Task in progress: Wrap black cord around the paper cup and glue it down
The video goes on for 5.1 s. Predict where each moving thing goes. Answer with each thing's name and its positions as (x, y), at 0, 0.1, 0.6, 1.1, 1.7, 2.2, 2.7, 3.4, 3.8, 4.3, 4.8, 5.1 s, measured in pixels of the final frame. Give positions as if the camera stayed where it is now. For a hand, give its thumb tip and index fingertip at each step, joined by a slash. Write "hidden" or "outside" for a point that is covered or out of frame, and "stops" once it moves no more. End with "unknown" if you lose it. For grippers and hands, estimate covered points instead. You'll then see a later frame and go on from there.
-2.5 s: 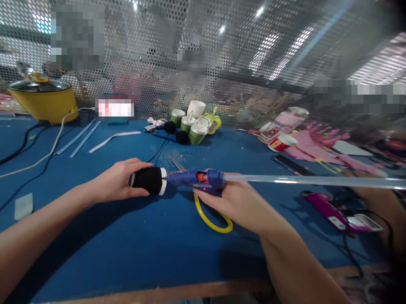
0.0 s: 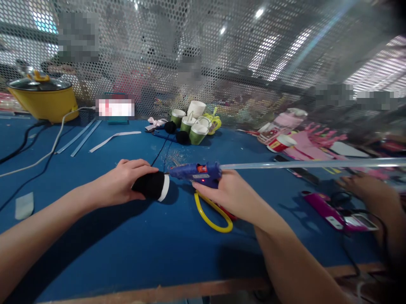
paper cup wrapped in black cord: (152, 186) (152, 185) (151, 185) (152, 184) (153, 184) (151, 183) (152, 182) (159, 186) (162, 190) (163, 194) (165, 192) (166, 189)
blue hot glue gun: (200, 173) (202, 174) (202, 184) (203, 185) (197, 171) (201, 183) (209, 168) (204, 159) (209, 162) stops
black cord: (158, 155) (158, 155) (158, 155) (158, 155) (158, 155) (158, 155) (158, 155) (158, 155) (168, 159) (181, 168) (177, 168) (177, 166)
left hand: (142, 193)/(158, 171) (142, 193)/(158, 171) (143, 193)/(157, 170) (144, 193)/(157, 169) (143, 194)/(158, 170) (145, 193)/(156, 168) (146, 193)/(156, 168) (151, 196)/(165, 171) (156, 201)/(168, 170) (161, 208)/(166, 180) (161, 207)/(168, 179) (162, 202)/(169, 176)
right hand: (195, 181)/(203, 193) (196, 183)/(210, 197) (199, 193)/(215, 207) (199, 193)/(209, 206) (194, 180)/(209, 193) (197, 192)/(207, 205) (198, 178)/(206, 185) (190, 155)/(193, 166) (162, 156)/(161, 163) (177, 148)/(179, 157) (172, 153)/(174, 163) (171, 155)/(173, 165)

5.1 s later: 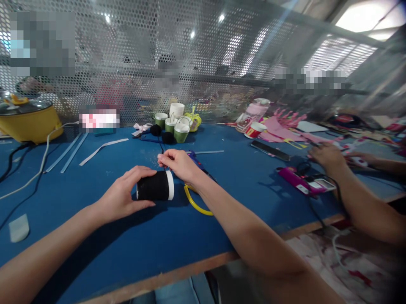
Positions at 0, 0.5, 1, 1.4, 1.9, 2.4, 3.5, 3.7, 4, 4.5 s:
paper cup wrapped in black cord: (156, 186) (156, 184) (156, 183) (153, 180) (152, 177) (154, 189) (153, 190) (152, 188) (147, 185) (145, 184)
blue hot glue gun: (192, 156) (192, 156) (192, 156) (192, 156) (192, 156) (192, 156) (187, 156) (190, 148) (191, 152) (197, 175)
black cord: (164, 164) (162, 161) (162, 161) (158, 158) (162, 163) (159, 162) (154, 156) stops
left hand: (154, 199)/(157, 174) (153, 195)/(156, 173) (154, 195)/(156, 173) (154, 195)/(152, 168) (152, 192)/(149, 164) (153, 200)/(155, 175) (148, 201)/(156, 179) (145, 198)/(155, 177) (144, 196)/(150, 174) (144, 194)/(148, 172)
right hand: (157, 155)/(161, 164) (156, 157)/(160, 166) (156, 158)/(160, 166) (157, 155)/(163, 165) (160, 170)/(165, 176) (154, 145)/(149, 159) (192, 165)/(192, 163) (195, 159)/(194, 151) (185, 163)/(189, 166) (186, 185)/(190, 188)

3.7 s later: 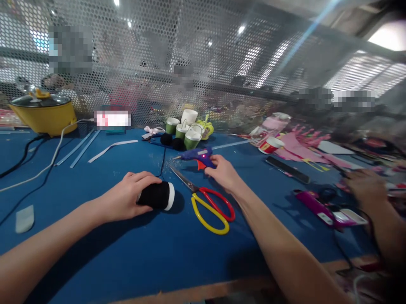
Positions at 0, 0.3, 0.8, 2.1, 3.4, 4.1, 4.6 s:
paper cup wrapped in black cord: (157, 195) (153, 192) (151, 190) (150, 191) (150, 190) (152, 194) (152, 195)
blue hot glue gun: (199, 157) (202, 163) (206, 188) (202, 199) (202, 196) (199, 184) (196, 183)
left hand: (149, 204)/(161, 184) (148, 203)/(157, 180) (149, 200)/(154, 178) (147, 201)/(154, 178) (146, 200)/(153, 178) (145, 203)/(156, 181) (144, 203)/(156, 182)
right hand: (204, 169)/(203, 161) (195, 174)/(199, 178) (194, 198)/(198, 201) (195, 202)/(201, 206) (196, 201)/(202, 206) (195, 191)/(197, 198) (193, 189)/(199, 198)

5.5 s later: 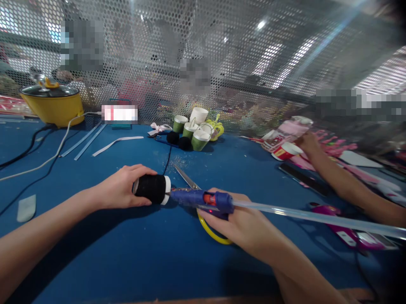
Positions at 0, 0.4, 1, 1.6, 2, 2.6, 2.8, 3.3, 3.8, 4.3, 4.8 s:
paper cup wrapped in black cord: (153, 188) (153, 188) (152, 188) (158, 191) (161, 195) (158, 191) (158, 195) (161, 201) (163, 195) stops
blue hot glue gun: (207, 201) (206, 201) (207, 200) (212, 158) (204, 166) (221, 174) stops
black cord: (168, 160) (168, 160) (168, 160) (168, 160) (168, 160) (176, 169) (180, 174) (179, 175) (178, 167) stops
left hand: (149, 200)/(157, 176) (149, 199)/(157, 176) (149, 199)/(157, 176) (151, 203)/(162, 179) (153, 205)/(165, 182) (155, 204)/(163, 173) (156, 206)/(162, 180) (157, 216)/(166, 186) (159, 210)/(168, 181) (160, 205)/(168, 177) (160, 205)/(167, 177)
right hand: (201, 206)/(207, 214) (200, 205)/(206, 212) (200, 205)/(203, 210) (206, 162)/(211, 172) (188, 160)/(194, 173) (174, 161)/(172, 161) (180, 157)/(182, 158) (175, 162)/(179, 164) (169, 168)/(174, 170) (168, 169)/(171, 169) (167, 168)/(171, 168)

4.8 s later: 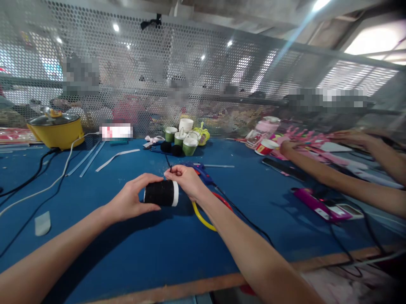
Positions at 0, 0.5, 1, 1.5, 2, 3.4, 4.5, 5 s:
paper cup wrapped in black cord: (162, 193) (156, 185) (155, 191) (160, 203) (156, 196) (150, 189) (150, 189) (152, 192)
blue hot glue gun: (199, 169) (199, 169) (199, 169) (199, 169) (196, 169) (193, 185) (192, 192) (193, 185)
black cord: (171, 171) (167, 168) (165, 170) (160, 174) (160, 165) stops
left hand: (160, 205)/(163, 180) (156, 197)/(157, 175) (156, 203)/(159, 179) (159, 217)/(168, 186) (152, 205)/(162, 186) (149, 199)/(154, 178) (150, 198)/(154, 178) (148, 201)/(156, 182)
right hand: (163, 173)/(166, 173) (164, 174)/(169, 182) (169, 164)/(162, 174) (156, 156)/(150, 174) (202, 176)/(204, 176) (188, 194)/(198, 206) (189, 199)/(189, 200) (190, 192)/(193, 201)

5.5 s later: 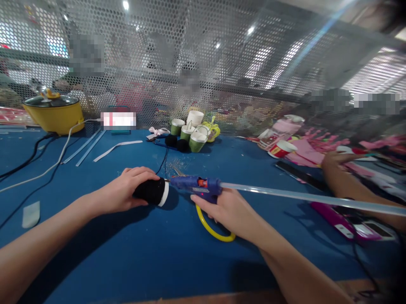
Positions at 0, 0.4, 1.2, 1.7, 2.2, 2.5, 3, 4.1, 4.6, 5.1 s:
paper cup wrapped in black cord: (152, 192) (152, 189) (151, 188) (151, 187) (151, 187) (151, 188) (152, 190) (160, 199) (159, 199) (160, 209)
blue hot glue gun: (200, 185) (201, 189) (198, 201) (199, 199) (201, 193) (200, 187) (197, 182) (220, 171) stops
black cord: (163, 161) (163, 161) (163, 161) (163, 161) (163, 161) (163, 161) (163, 161) (162, 172) (178, 179) (178, 181)
left hand: (146, 199)/(158, 181) (148, 199)/(158, 179) (149, 198)/(157, 177) (149, 198)/(156, 176) (149, 199)/(156, 177) (149, 199)/(157, 177) (148, 200)/(158, 179) (153, 210)/(166, 190) (158, 212)/(164, 184) (159, 222)/(168, 195)
right hand: (194, 194)/(201, 205) (195, 196)/(204, 211) (194, 207)/(193, 207) (194, 206)/(192, 204) (194, 202)/(197, 210) (193, 196)/(194, 200) (189, 191)/(202, 205) (160, 164)/(157, 177) (178, 160)/(181, 167) (175, 162)/(180, 169)

